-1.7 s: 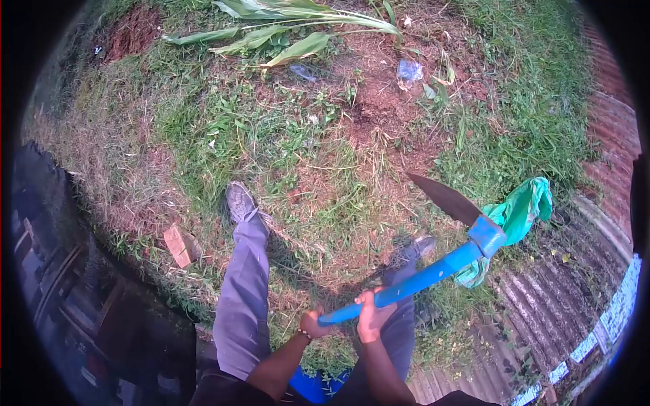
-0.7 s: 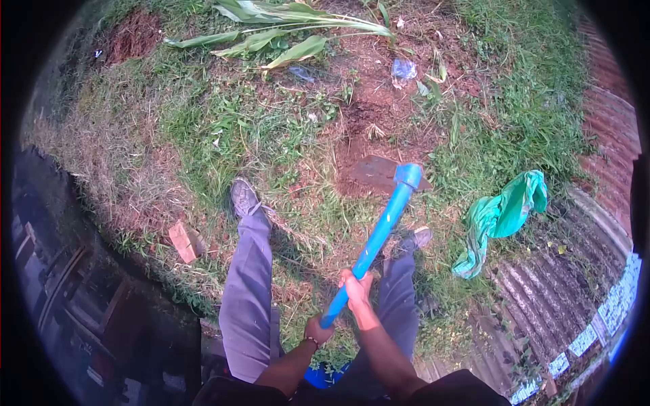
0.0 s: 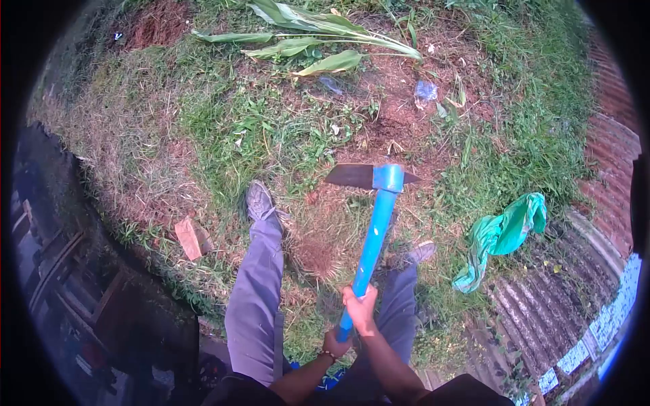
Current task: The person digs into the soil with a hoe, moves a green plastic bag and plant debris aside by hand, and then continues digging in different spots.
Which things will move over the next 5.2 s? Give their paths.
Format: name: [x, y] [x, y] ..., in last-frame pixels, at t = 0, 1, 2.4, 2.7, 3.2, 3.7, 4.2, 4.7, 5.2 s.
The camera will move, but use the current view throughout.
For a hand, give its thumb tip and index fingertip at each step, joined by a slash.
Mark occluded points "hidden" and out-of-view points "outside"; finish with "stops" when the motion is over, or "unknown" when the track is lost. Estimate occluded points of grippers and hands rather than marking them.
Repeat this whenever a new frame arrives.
hoe with blue handle: [374, 240] [347, 178] [322, 269] [418, 173] [447, 240] [397, 299] [386, 291] [566, 218] [522, 227]
left hand: [350, 338]/[347, 331] [312, 285]/[308, 283] [333, 361]/[327, 359] [357, 274]/[353, 271] [375, 315]/[372, 310] [337, 369]/[334, 362] [342, 371]/[336, 368] [505, 264]/[496, 265] [451, 304]/[447, 304]
right hand: [345, 290]/[349, 291] [318, 217]/[321, 223] [312, 308]/[316, 311] [382, 210]/[384, 214] [410, 273]/[414, 270] [377, 331]/[380, 328] [371, 321]/[373, 320] [561, 215]/[555, 216] [511, 257]/[506, 254]

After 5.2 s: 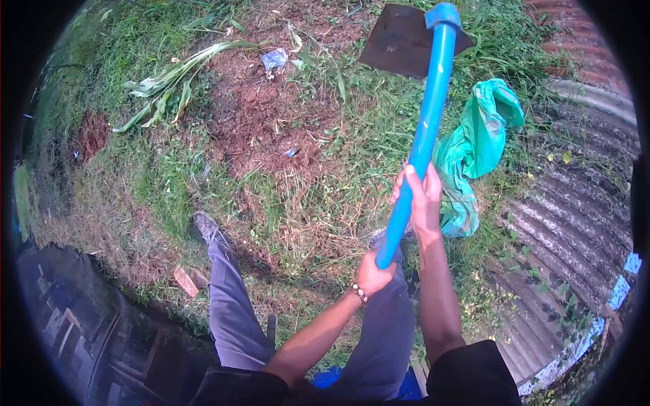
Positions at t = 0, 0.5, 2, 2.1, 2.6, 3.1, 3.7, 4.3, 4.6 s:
hoe with blue handle: [430, 117] [392, 110] [411, 115] [365, 209] [483, 79] [346, 259] [502, 85] [522, 119] [381, 181]
left hand: [392, 264]/[387, 264] [398, 210]/[393, 215] [403, 227]/[400, 234] [379, 290]/[378, 293] [413, 198]/[401, 195] [328, 351]/[323, 348] [449, 179]/[441, 178] [448, 220]/[439, 214] [373, 270]/[369, 276]
right hand: [410, 166]/[408, 166] [392, 158]/[383, 178] [383, 194]/[389, 199] [356, 268]/[360, 266] [403, 168]/[412, 163] [315, 337]/[317, 333] [442, 139]/[448, 144] [449, 188]/[455, 193] [359, 248]/[362, 253]

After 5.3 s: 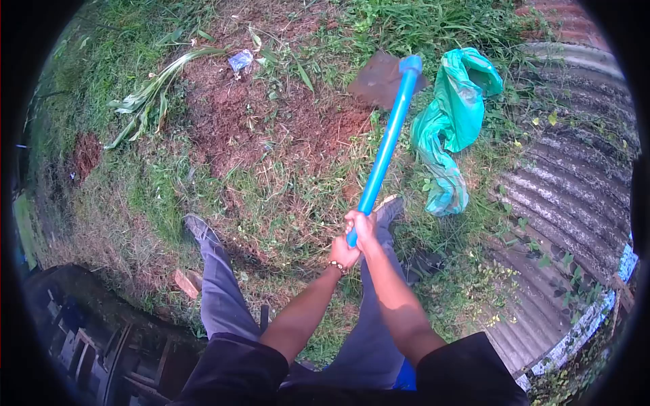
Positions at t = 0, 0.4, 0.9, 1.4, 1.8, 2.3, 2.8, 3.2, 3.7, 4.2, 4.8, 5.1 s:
hoe with blue handle: [388, 144] [317, 230] [357, 230] [509, 228] [526, 241] [475, 70] [97, 64] [265, 69] [116, 117] [258, 70] [282, 62] [270, 24]
left hand: [362, 243]/[355, 244] [319, 318]/[312, 322] [269, 286]/[272, 281] [249, 372]/[250, 365] [305, 357]/[309, 352] [363, 320]/[365, 317] [468, 306]/[469, 303] [480, 295]/[480, 290] [465, 297]/[466, 292] [419, 285]/[416, 281] [372, 203]/[365, 199] [383, 235]/[380, 233]
right hand: [348, 215]/[352, 216] [294, 290]/[298, 292] [337, 293]/[343, 296] [498, 283]/[499, 281] [536, 289]/[533, 290] [530, 149]/[532, 142] [142, 16]/[214, 13] [287, 50]/[319, 48] [171, 107]/[167, 98] [387, 35]/[368, 27] [361, 51]/[357, 46] [462, 10]/outside

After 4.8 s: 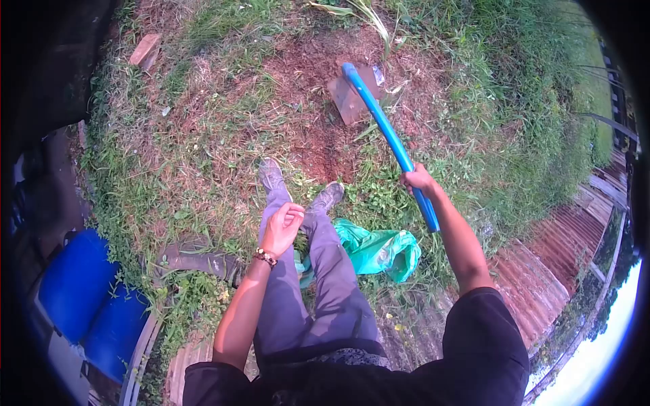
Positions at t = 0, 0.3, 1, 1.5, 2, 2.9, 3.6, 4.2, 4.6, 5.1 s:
hoe with blue handle: [385, 124] [424, 139] [378, 197] [254, 78] [435, 220] [392, 149] [485, 134] [485, 151] [405, 162] [489, 146]
left hand: [301, 215]/[301, 209] [267, 231]/[268, 228] [271, 236]/[273, 235] [266, 240]/[269, 240] [265, 242]/[267, 241] [392, 192]/[411, 173] [322, 210]/[320, 196] [271, 243]/[268, 233] [252, 251]/[249, 241] [265, 244]/[262, 234]
right hand: [400, 179]/[403, 175] [448, 240]/[451, 228] [412, 260]/[414, 258] [328, 155]/[345, 177] [439, 259]/[435, 282] [409, 217]/[407, 211] [461, 171]/[466, 176] [479, 247]/[484, 239] [415, 220]/[417, 217] [480, 257]/[480, 241]

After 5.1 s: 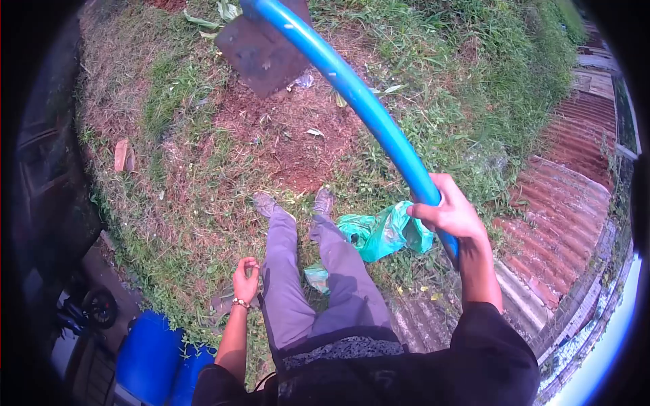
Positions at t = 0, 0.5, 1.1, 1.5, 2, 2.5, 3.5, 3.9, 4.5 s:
hoe with blue handle: [360, 97] [412, 179] [510, 124] [413, 220] [458, 201] [545, 134] [515, 157] [412, 264] [462, 267]
green plastic bag: [382, 231] [382, 231] [382, 231] [382, 231] [382, 231] [382, 231] [382, 231] [378, 259] [414, 256]
left hand: [257, 267]/[252, 261] [253, 270]/[251, 264] [268, 244]/[266, 238] [252, 259]/[250, 254] [266, 236]/[265, 230] [214, 261]/[212, 258] [271, 256]/[270, 251] [278, 258]/[276, 254] [305, 249]/[303, 243]
right hand: [410, 213]/[412, 194] [407, 229]/[407, 230] [478, 151]/[485, 157] [408, 270]/[409, 271] [427, 279]/[434, 278] [524, 126]/[528, 131] [487, 170]/[492, 170] [407, 299]/[406, 301] [428, 312]/[432, 312]

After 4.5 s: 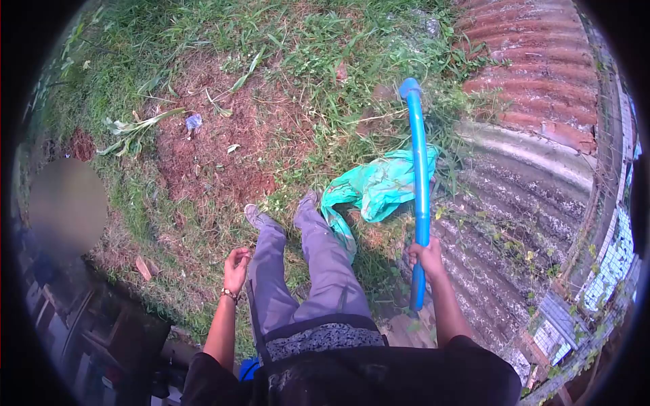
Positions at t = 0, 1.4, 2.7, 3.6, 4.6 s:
hoe with blue handle: [420, 173] [395, 364] outside [421, 289] outside
green plastic bag: [380, 188] [384, 283] [362, 267] stops
left hand: [247, 257]/[246, 252] [258, 245]/[258, 235] [424, 401]/[458, 394] [186, 268]/[192, 262] [233, 132]/[237, 133]
right hand: [409, 249]/[413, 246] [323, 379]/[325, 382] outside [409, 344]/[417, 345] outside

